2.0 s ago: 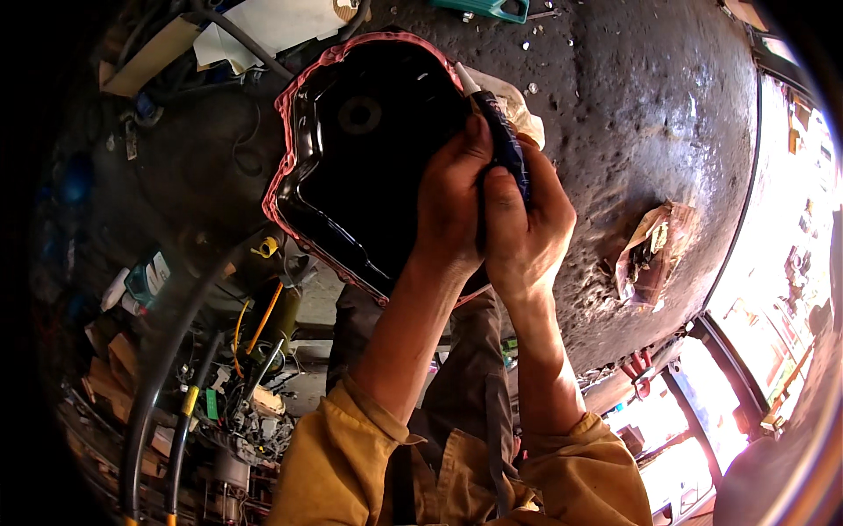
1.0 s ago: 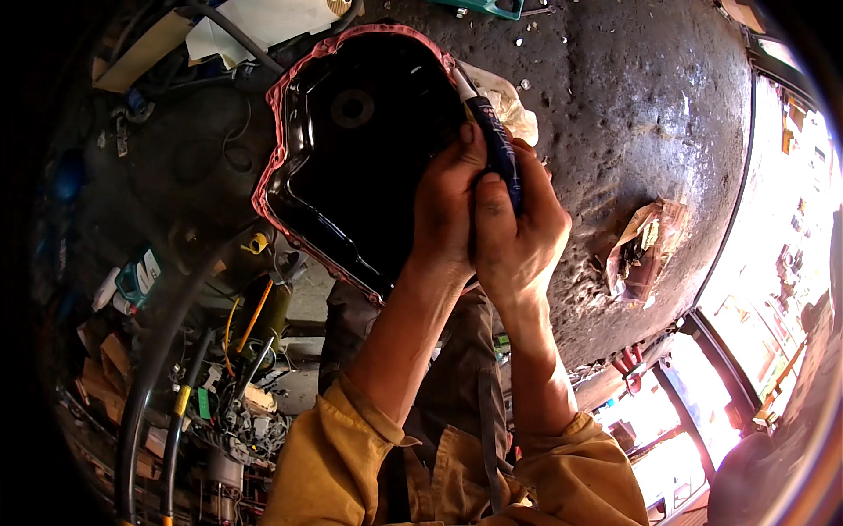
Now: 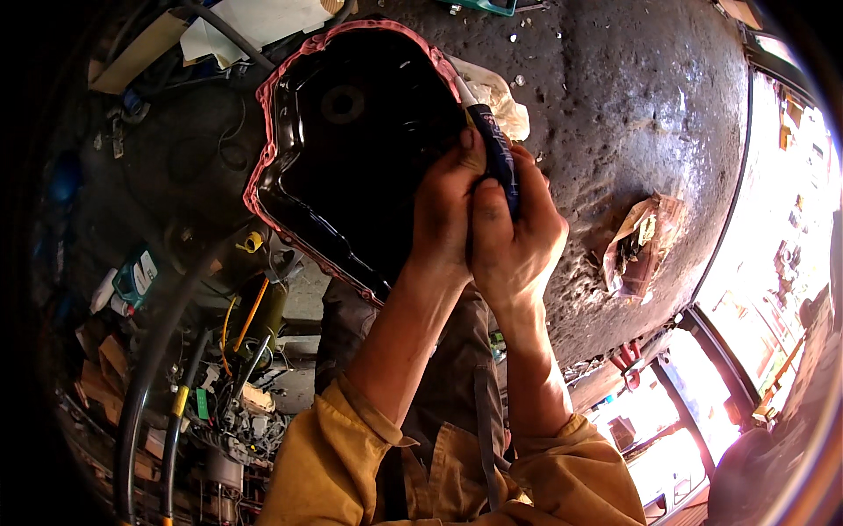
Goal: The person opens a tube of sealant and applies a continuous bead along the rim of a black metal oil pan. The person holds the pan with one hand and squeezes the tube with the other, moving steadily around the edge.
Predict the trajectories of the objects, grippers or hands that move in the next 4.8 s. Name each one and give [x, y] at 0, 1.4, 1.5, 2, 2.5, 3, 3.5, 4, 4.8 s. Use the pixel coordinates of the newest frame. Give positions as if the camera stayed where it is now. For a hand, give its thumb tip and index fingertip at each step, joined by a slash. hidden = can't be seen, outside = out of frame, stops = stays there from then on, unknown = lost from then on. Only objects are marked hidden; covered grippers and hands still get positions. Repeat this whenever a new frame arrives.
blue sealant tube with white nozzle: [497, 149] [501, 154] [503, 156] [505, 166] [493, 173] [501, 176] [508, 178] [500, 177] [509, 201]
left hand: [469, 126]/[516, 149] [475, 133]/[513, 154] [478, 135]/[516, 157] [479, 145]/[519, 168] [471, 156]/[517, 168] [476, 155]/[520, 171] [482, 154]/[526, 178] [475, 156]/[520, 175] [487, 182]/[528, 198]
right hand: [491, 183]/[507, 140] [494, 184]/[511, 145] [496, 186]/[513, 148] [501, 196]/[518, 160] [490, 207]/[505, 160] [496, 211]/[511, 167] [502, 207]/[519, 169] [493, 212]/[507, 172] [502, 232]/[517, 193]

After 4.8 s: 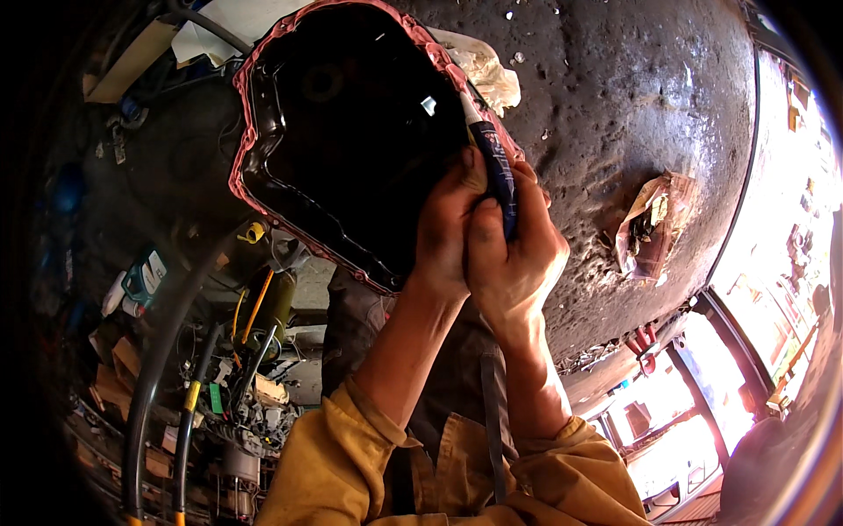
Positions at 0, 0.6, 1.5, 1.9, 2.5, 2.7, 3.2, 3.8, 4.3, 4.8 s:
blue sealant tube with white nozzle: [498, 167] [504, 163] [504, 181] [511, 186] [515, 180] [501, 173] [503, 184] [511, 180] [515, 184] [522, 182]
left hand: [472, 147]/[519, 162] [481, 139]/[522, 157] [483, 165]/[522, 179] [491, 170]/[530, 183] [493, 157]/[531, 168] [479, 157]/[522, 169] unknown
right hand: [492, 201]/[507, 159] [498, 196]/[512, 158] [497, 214]/[517, 175] [504, 219]/[524, 180] [504, 214]/[521, 177] [494, 209]/[512, 169] [495, 218]/[513, 179] [504, 217]/[519, 175] [508, 219]/[525, 182] [509, 216]/[526, 184]

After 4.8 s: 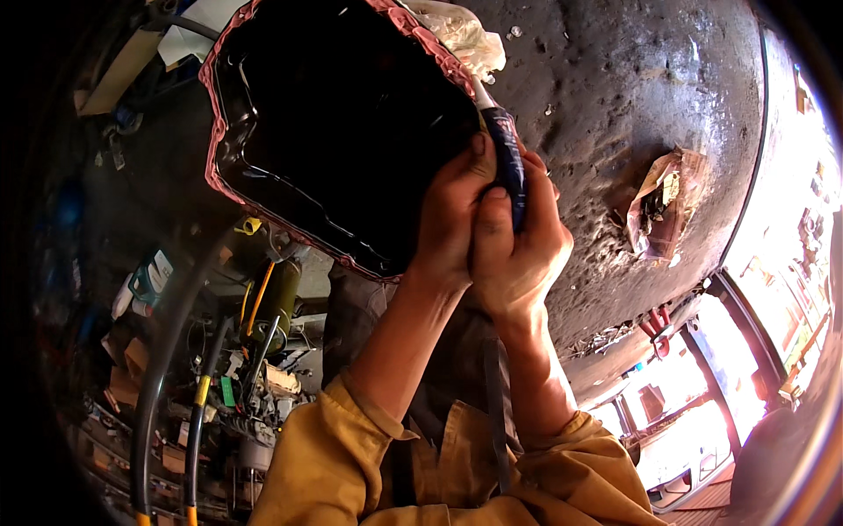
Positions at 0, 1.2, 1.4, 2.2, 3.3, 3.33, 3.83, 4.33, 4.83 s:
blue sealant tube with white nozzle: [508, 155] [505, 178] [513, 187] [511, 192] [515, 201] [515, 201] [514, 192] [523, 195] [514, 202]
left hand: [479, 140]/[523, 156] [480, 159]/[524, 173] [492, 169]/[531, 181] [488, 171]/[526, 187] [495, 182]/[528, 196] [495, 182]/[528, 197] [489, 170]/[528, 188] [502, 172]/[535, 182] [488, 183]/[529, 197]
right hand: [494, 193]/[514, 157] [493, 213]/[514, 172] [502, 221]/[521, 183] [499, 227]/[516, 192] [504, 235]/[522, 199] [504, 235]/[521, 199] [500, 225]/[520, 188] [511, 227]/[531, 193] [502, 236]/[519, 198]

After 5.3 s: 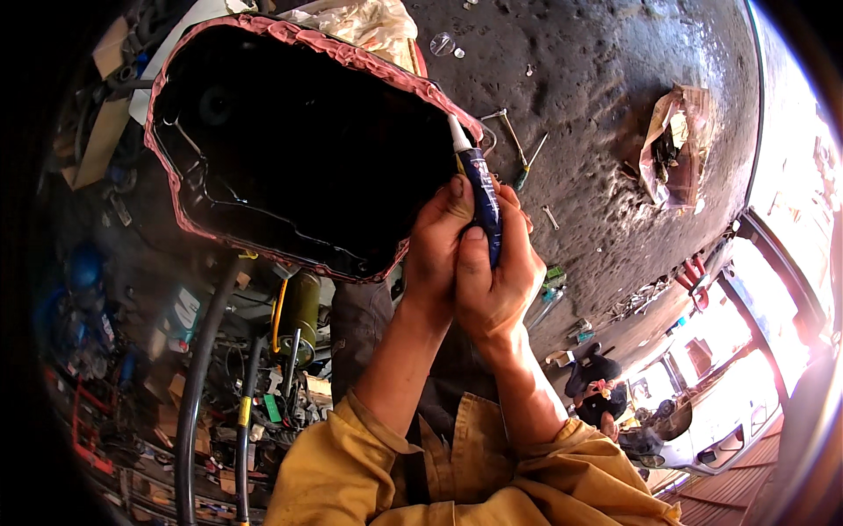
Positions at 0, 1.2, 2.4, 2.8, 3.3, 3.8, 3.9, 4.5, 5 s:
blue sealant tube with white nozzle: [483, 192] [499, 200] [504, 217] [506, 217] [507, 217] [498, 232] [496, 235] [501, 226] [496, 238]
left hand: [459, 178]/[496, 187] [478, 185]/[512, 195] [482, 205]/[516, 212] [483, 206]/[517, 211] [487, 206]/[519, 215] [480, 220]/[510, 226] [478, 223]/[509, 228] [483, 217]/[514, 221] [475, 230]/[507, 231]
right hand: [475, 230]/[492, 192] [491, 238]/[505, 199] [498, 252]/[513, 214] [498, 251]/[513, 213] [501, 253]/[515, 218] [492, 264]/[506, 230] [492, 265]/[504, 232] [498, 259]/[509, 225] [492, 268]/[503, 237]

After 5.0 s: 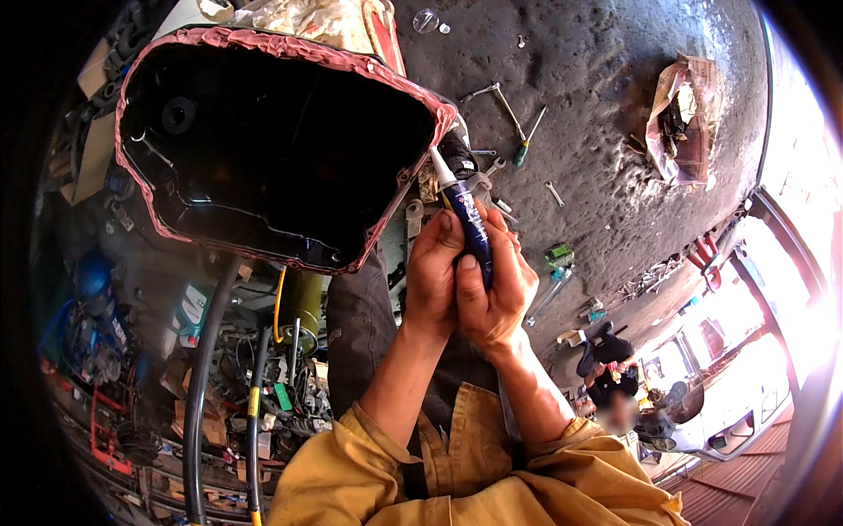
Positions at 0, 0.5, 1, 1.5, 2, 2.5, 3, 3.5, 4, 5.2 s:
blue sealant tube with white nozzle: [470, 220] [465, 226] [465, 226] [473, 213] [464, 226] [487, 192] [493, 175] [493, 180] [493, 200] [422, 340]
left hand: [445, 212]/[484, 211] [439, 222]/[476, 219] [439, 220]/[478, 218] [447, 207]/[487, 206] [438, 220]/[477, 219] [463, 182]/[503, 183] [464, 164]/[506, 168] [470, 170]/[509, 173] [474, 192]/[508, 196] [409, 345]/[435, 326]
right hand: [466, 254]/[480, 218] [461, 263]/[473, 227] [463, 262]/[475, 224] [469, 252]/[483, 214] [463, 263]/[474, 224] [483, 230]/[497, 188] [487, 212]/[501, 168] [487, 218]/[502, 176] [491, 238]/[504, 195] [394, 361]/[404, 333]

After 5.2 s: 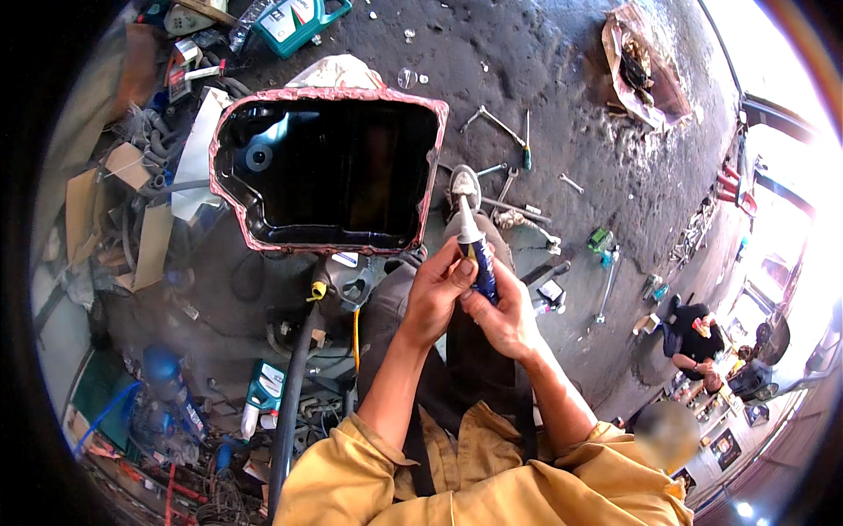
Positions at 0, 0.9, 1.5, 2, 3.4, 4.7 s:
blue sealant tube with white nozzle: [479, 260] [471, 189] [475, 181] [473, 183] [473, 196] [469, 217]
left hand: [469, 255]/[487, 250] [409, 316]/[395, 313] [411, 320]/[407, 320] stops
right hand: [463, 287]/[465, 266] [463, 204]/[471, 190] [470, 193]/[475, 200] [466, 194]/[473, 199] [466, 209]/[475, 212] [465, 230]/[471, 230]

